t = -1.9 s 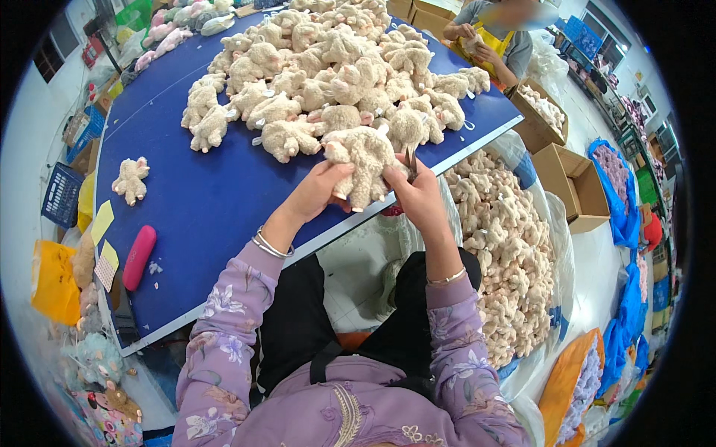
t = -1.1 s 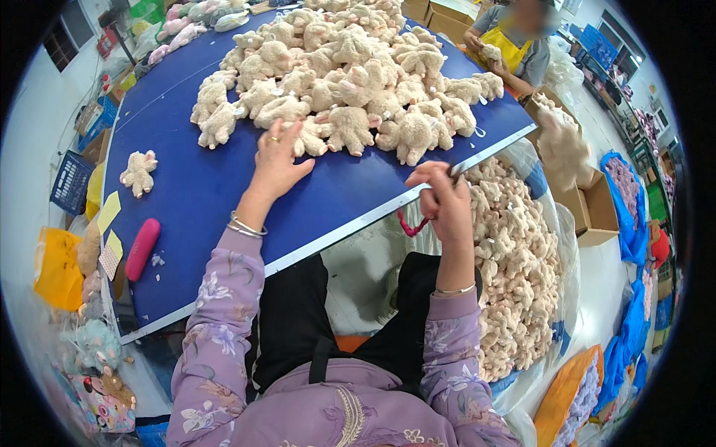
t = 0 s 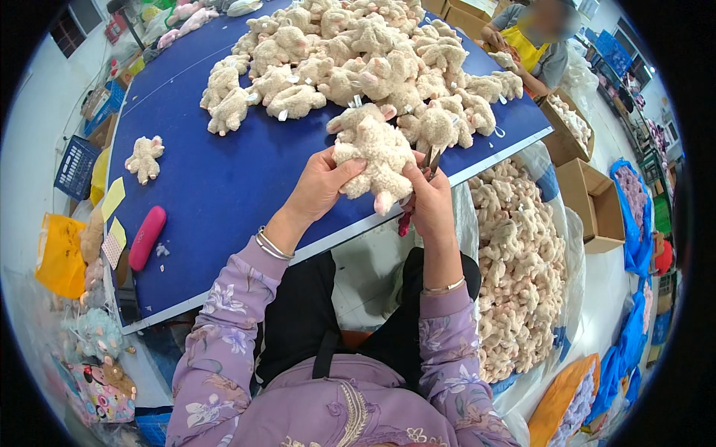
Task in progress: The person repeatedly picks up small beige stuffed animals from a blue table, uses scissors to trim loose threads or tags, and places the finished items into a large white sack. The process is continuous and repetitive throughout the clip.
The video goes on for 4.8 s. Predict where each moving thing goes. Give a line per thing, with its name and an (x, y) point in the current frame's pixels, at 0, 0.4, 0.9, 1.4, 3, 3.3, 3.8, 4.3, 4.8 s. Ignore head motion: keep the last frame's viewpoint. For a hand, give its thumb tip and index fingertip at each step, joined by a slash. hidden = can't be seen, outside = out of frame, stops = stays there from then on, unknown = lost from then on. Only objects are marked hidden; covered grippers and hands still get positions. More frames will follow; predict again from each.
small scissors with red cord: (432, 163) (425, 178) (454, 168) (456, 169) hidden (416, 189) (427, 199) (435, 175) (453, 170)
beige stuffed animal: (375, 160) (381, 151) (387, 159) (379, 162) (377, 164) (381, 169) (400, 169) (392, 175) (630, 234)
left hand: (361, 161)/(368, 151) (369, 167)/(370, 153) (369, 169)/(369, 157) (357, 159)/(357, 151) (361, 166)/(357, 161) (363, 166)/(359, 161) (378, 187)/(381, 173) (376, 175)/(372, 151) (364, 135)/(348, 105)
right hand: (406, 165)/(399, 160) (399, 171)/(404, 167) (433, 163)/(426, 170) (444, 159)/(431, 175) (404, 176)/(403, 188) (402, 175)/(402, 173) (434, 161)/(411, 168) (407, 175)/(404, 183) (446, 159)/(428, 156)

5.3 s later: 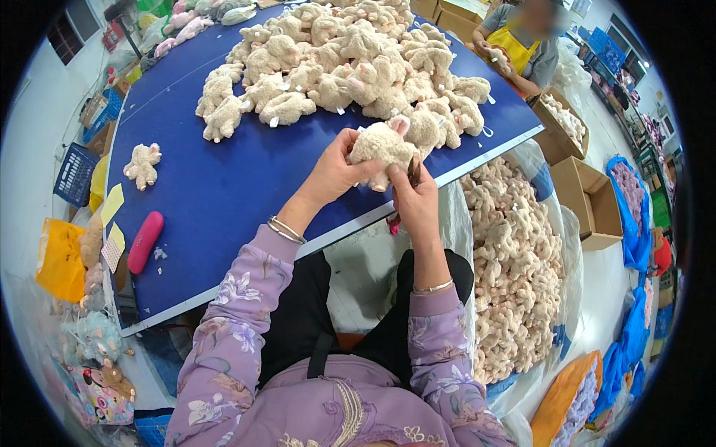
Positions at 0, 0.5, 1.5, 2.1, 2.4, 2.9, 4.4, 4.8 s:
small scissors with red cord: (415, 171) (431, 175) hidden (437, 147) (433, 151) (422, 155) (414, 157) (411, 155)
beige stuffed animal: (381, 149) (365, 153) (589, 218) hidden hidden hidden hidden hidden
beige stuffed animal: (424, 129) (424, 129) (418, 131) (384, 165) (360, 135) (354, 134) hidden hidden
beige stuffed animal: (377, 78) (377, 78) (377, 78) (377, 78) hidden hidden (357, 138) (367, 150)
left hand: (378, 159)/(367, 139) (351, 138)/(352, 135) (342, 125)/(356, 136) (373, 156)/(381, 153) (352, 136)/(356, 136) (349, 135)/(349, 132) (350, 136)/(356, 140) (368, 154)/(363, 144)
right hand: (391, 167)/(390, 162) (402, 169)/(407, 158) (420, 145)/(437, 152) (415, 145)/(409, 144) (410, 145)/(408, 144) (403, 146)/(400, 156) (388, 152)/(394, 136) (396, 150)/(400, 156)

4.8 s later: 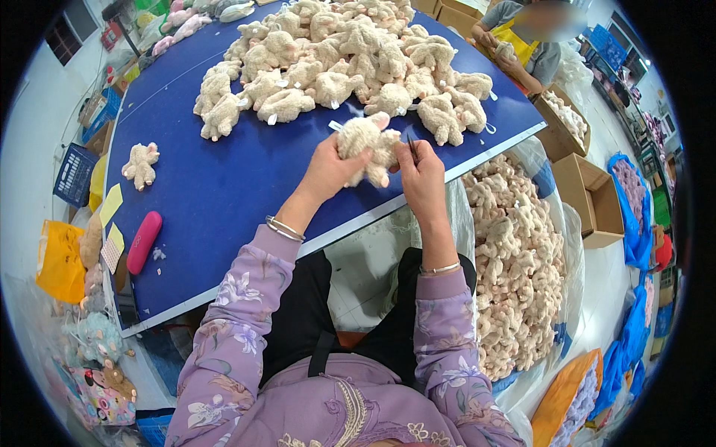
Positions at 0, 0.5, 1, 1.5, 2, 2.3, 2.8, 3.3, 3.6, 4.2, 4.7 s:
small scissors with red cord: (412, 152) (411, 165) (394, 173) (387, 168) (474, 167) (436, 151) (408, 170) (411, 164) (405, 165) (409, 164) (496, 165)
beige stuffed animal: (367, 148) (354, 135) (350, 143) (347, 143) (593, 199) hidden hidden hidden hidden hidden hidden
beige stuffed animal: (285, 105) (285, 105) (285, 105) (285, 105) (288, 98) (326, 112) (354, 149) (349, 153) (353, 162) (344, 153) (605, 177)
left hand: (369, 152)/(364, 141) (357, 142)/(358, 140) (341, 133)/(347, 127) (341, 134)/(347, 130) (297, 96)/(285, 83) (313, 118)/(315, 107) (338, 143)/(351, 145) (332, 142)/(340, 142) (342, 148)/(349, 147) (333, 135)/(339, 135) (238, 109)/(222, 100)
right hand: (397, 147)/(401, 154) (388, 155)/(398, 154) (371, 166)/(382, 169) (373, 160)/(377, 149) (490, 143)/(464, 122) (421, 142)/(406, 149) (384, 164)/(386, 156) (381, 164)/(390, 166) (379, 164)/(386, 161) (379, 157)/(391, 168) (503, 145)/(485, 143)

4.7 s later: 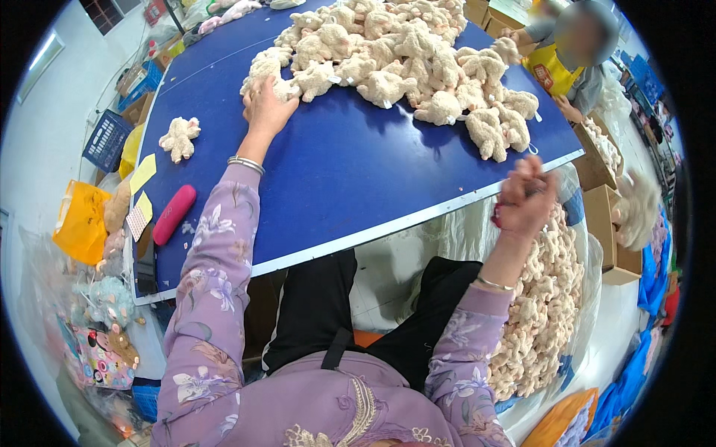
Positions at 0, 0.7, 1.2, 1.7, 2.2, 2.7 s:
small scissors with red cord: (535, 186) (426, 171) (427, 175) (408, 184) (404, 193) (390, 186)
beige stuffed animal: (272, 92) (369, 148) (376, 157) (368, 159) (365, 152) (367, 148)
left hand: (286, 96)/(270, 85) (348, 139)/(367, 140) (353, 142)/(379, 149) (374, 152)/(379, 145) (362, 139)/(366, 136) (365, 144)/(367, 139)
right hand: (544, 167)/(527, 163) (404, 169)/(408, 154) (404, 171)/(409, 162) (397, 182)/(407, 181) (381, 184)/(396, 178) (372, 181)/(385, 175)

